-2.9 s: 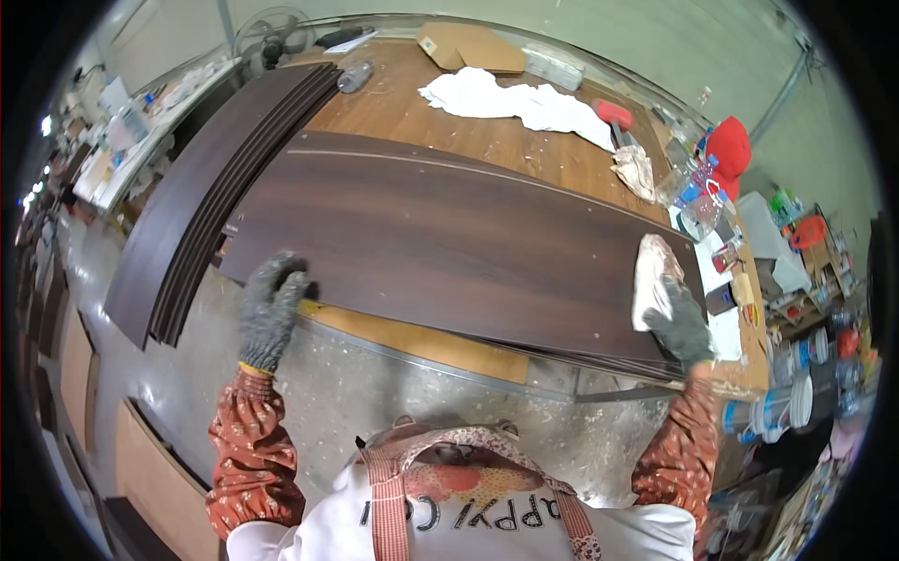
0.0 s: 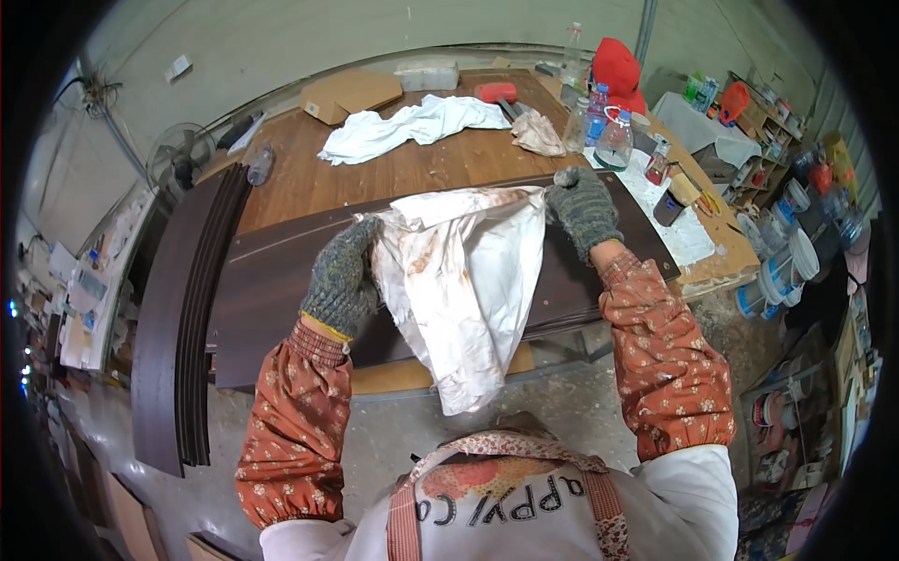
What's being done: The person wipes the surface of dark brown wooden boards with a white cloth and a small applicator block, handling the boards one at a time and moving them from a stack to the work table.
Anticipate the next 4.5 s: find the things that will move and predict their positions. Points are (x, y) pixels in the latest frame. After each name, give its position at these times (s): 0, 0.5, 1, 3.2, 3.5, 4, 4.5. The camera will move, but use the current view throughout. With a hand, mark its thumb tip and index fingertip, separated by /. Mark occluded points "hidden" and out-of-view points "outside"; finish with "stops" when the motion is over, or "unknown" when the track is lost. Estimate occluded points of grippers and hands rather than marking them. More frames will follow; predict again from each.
stained white wiping cloth: (461, 280) (425, 286) (395, 274) (334, 327) (284, 335) (587, 271) (382, 236)
left hand: (382, 253)/(373, 230) (340, 252)/(332, 217) (260, 269)/(258, 246) (363, 369)/(342, 334) (284, 400)/(283, 361) (602, 328)/(626, 298) (390, 220)/(405, 187)
right hand: (544, 192)/(555, 182) (498, 246)/(481, 234) (466, 242)/(461, 176) (532, 225)/(527, 203) (548, 229)/(547, 202) (633, 247)/(644, 222) (637, 230)/(644, 222)

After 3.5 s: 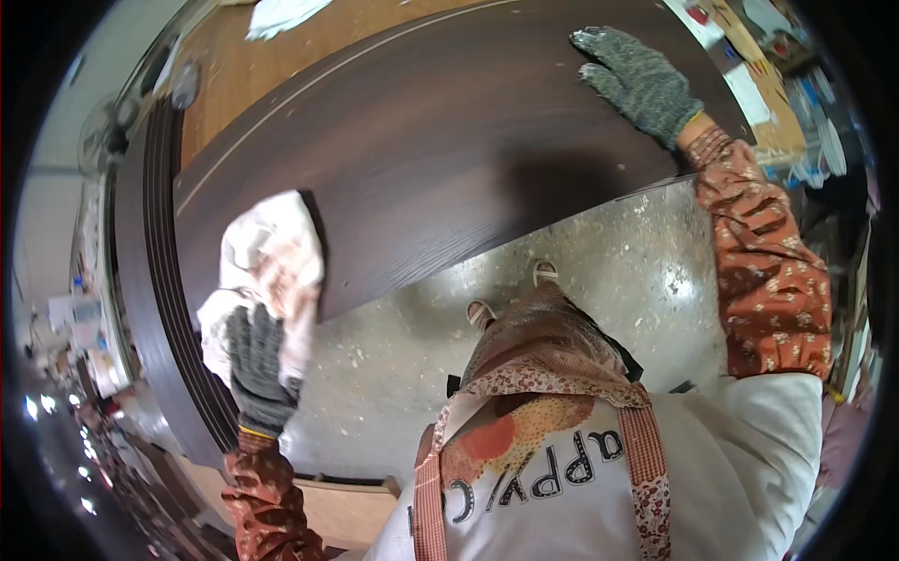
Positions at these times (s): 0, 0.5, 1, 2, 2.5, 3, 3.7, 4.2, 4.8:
stained white wiping cloth: (267, 280) (652, 129) (354, 110) (462, 54) outside (155, 203) outside (557, 108) (747, 109)
left hand: (296, 357)/(276, 316) (672, 206)/(698, 171) (363, 81)/(374, 30) (443, 88)/(442, 47) (211, 341)/(220, 354) (214, 313)/(225, 332) (208, 324)/(214, 343) (282, 103)/(269, 95) (385, 69)/(383, 41)
right hand: (598, 68)/(590, 33) (694, 103)/(704, 75) (708, 87)/(709, 77) (552, 21)/outside outside (161, 112)/(165, 206) (556, 1)/outside (544, 217)/(547, 168) (743, 135)/(761, 138)

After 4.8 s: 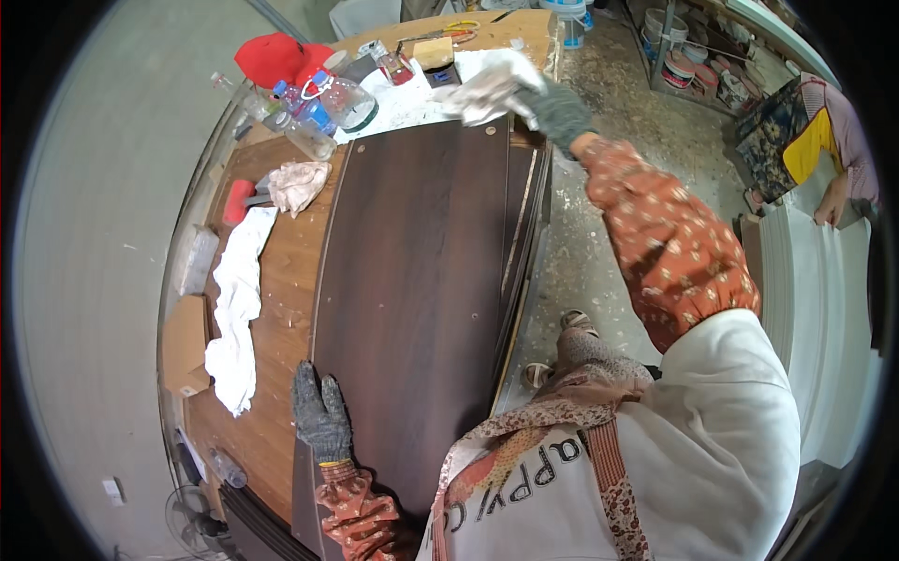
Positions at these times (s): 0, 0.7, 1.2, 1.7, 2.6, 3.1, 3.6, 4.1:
stained white wiping cloth: (492, 87) (458, 329) (488, 67) (537, 27) (713, 97) (347, 375) (417, 156) (545, 8)
dark brown wooden board: (410, 316) (410, 316) (410, 316) (474, 322) (388, 325) (420, 294) (425, 337) (425, 337)
left hand: (328, 382)/(307, 368) (383, 386)/(352, 364) (462, 447)/(428, 412) (554, 451)/(510, 419) (290, 360)/(285, 366) (341, 375)/(330, 373) (346, 413)/(321, 408) (385, 385)/(359, 390)
right hand: (515, 106)/(524, 82) (506, 346)/(464, 294) (526, 55)/(516, 34) (571, 34)/(571, 11) (736, 131)/(751, 111) (420, 401)/(381, 416) (480, 147)/(445, 120) outside

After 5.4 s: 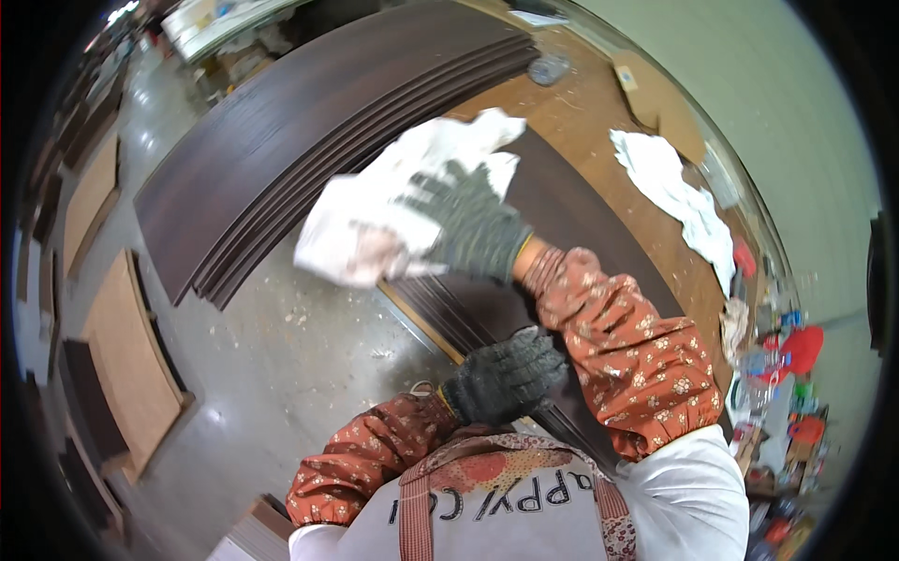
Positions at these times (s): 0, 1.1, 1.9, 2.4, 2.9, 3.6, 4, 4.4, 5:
stained white wiping cloth: (400, 196) (738, 536) (655, 440) (674, 453) (724, 445) (702, 345) (629, 253) (446, 178) (400, 253)
small yellow applicator block: (737, 469) (737, 469) (754, 447) (736, 438) (653, 544) (664, 535) (587, 437) (658, 528) (646, 503)
left hand: (541, 400)/(553, 373) (702, 489)/(768, 439) (630, 477)/(667, 431) (644, 482)/(686, 450) (716, 462)/(714, 461) (690, 365)/(715, 343) (626, 275)/(636, 261) (466, 205)/(475, 171) (422, 289)/(419, 240)
right hand: (421, 257)/(401, 199) outside/(744, 534) (747, 451)/(761, 442) (730, 441)/(741, 431) (649, 552)/(671, 539) (657, 534)/(670, 544) (561, 460)/(590, 451) (644, 533)/(662, 532) (632, 513)/(653, 503)

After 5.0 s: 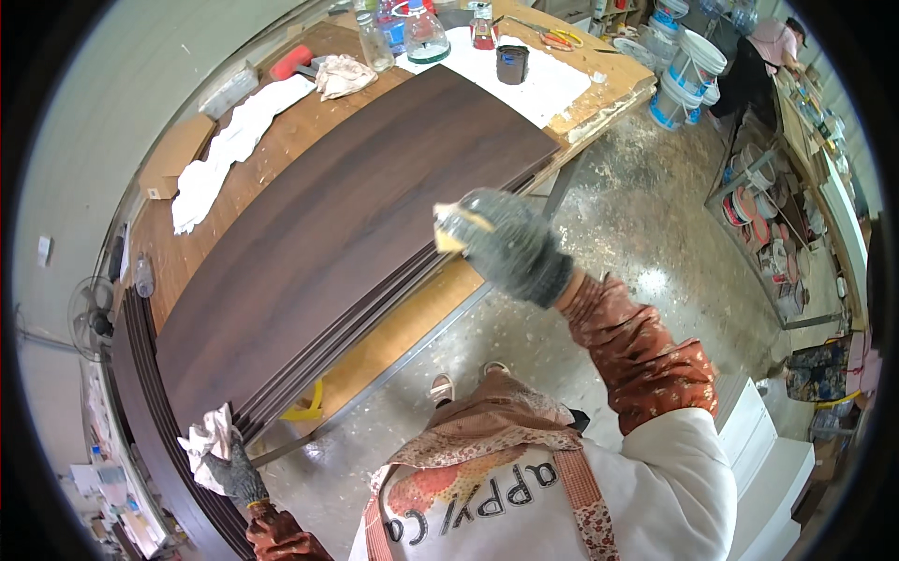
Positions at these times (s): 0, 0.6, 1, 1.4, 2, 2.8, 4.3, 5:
stained white wiping cloth: (208, 446) (386, 232) (489, 136) (364, 250) (329, 278) (197, 436) (329, 546) (271, 505)
small yellow applicator block: (451, 229) (646, 263) (677, 324) (661, 298) (618, 247) (355, 244) (204, 477) (173, 444)
left hand: (230, 435)/(205, 431) (423, 251)/(412, 224) (533, 179)/(540, 138) (402, 292)/(414, 259) (384, 316)/(398, 287) (196, 433)/(178, 429) (328, 553)/(321, 551) (276, 515)/(266, 492)
right hand: (467, 247)/(452, 218) (633, 275)/(657, 256) (665, 335)/(688, 324) (647, 311)/(671, 297) (618, 263)/(637, 240) (363, 263)/(371, 209) (222, 453)/(209, 454) (181, 436)/(165, 431)

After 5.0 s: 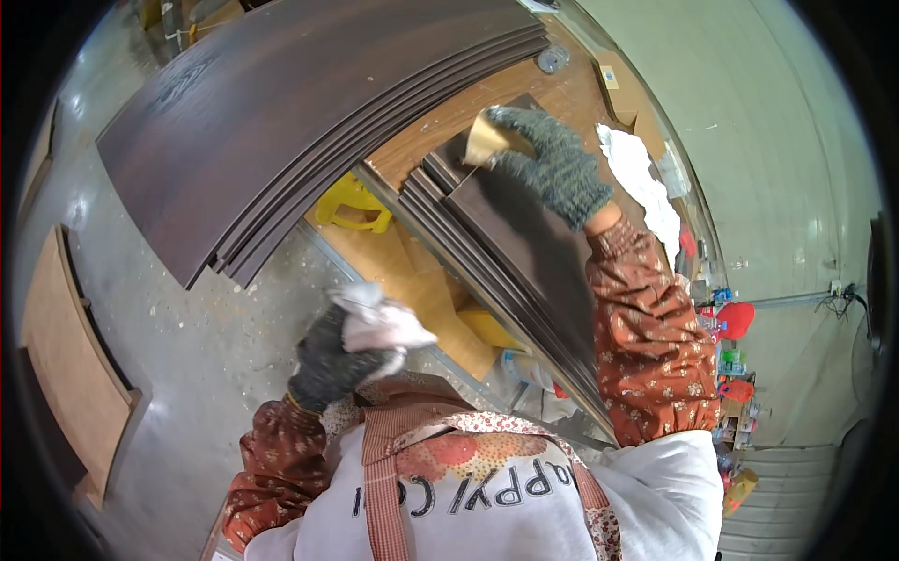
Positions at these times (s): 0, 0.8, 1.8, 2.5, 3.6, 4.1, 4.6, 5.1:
stained white wiping cloth: (379, 323) (459, 332) (388, 294) (377, 216) (416, 290) (291, 250) (493, 204) (591, 352)
small yellow applicator block: (486, 139) (443, 189) (591, 210) (621, 287) (541, 98) (480, 201) (679, 384) (671, 417)
left hand: (379, 345)/(390, 303) (454, 323)/(453, 290) (397, 334)/(391, 279) (381, 226)/(384, 195) (425, 288)/(409, 267) (284, 203)/(286, 195) (509, 212)/(514, 186) (614, 370)/(613, 352)
right hand: (493, 159)/(493, 117) (465, 206)/(449, 163) (591, 231)/(606, 206) (622, 297)/(633, 285) (537, 101)/(553, 91) (486, 228)/(494, 205) (677, 390)/(688, 383) (674, 425)/(676, 413)

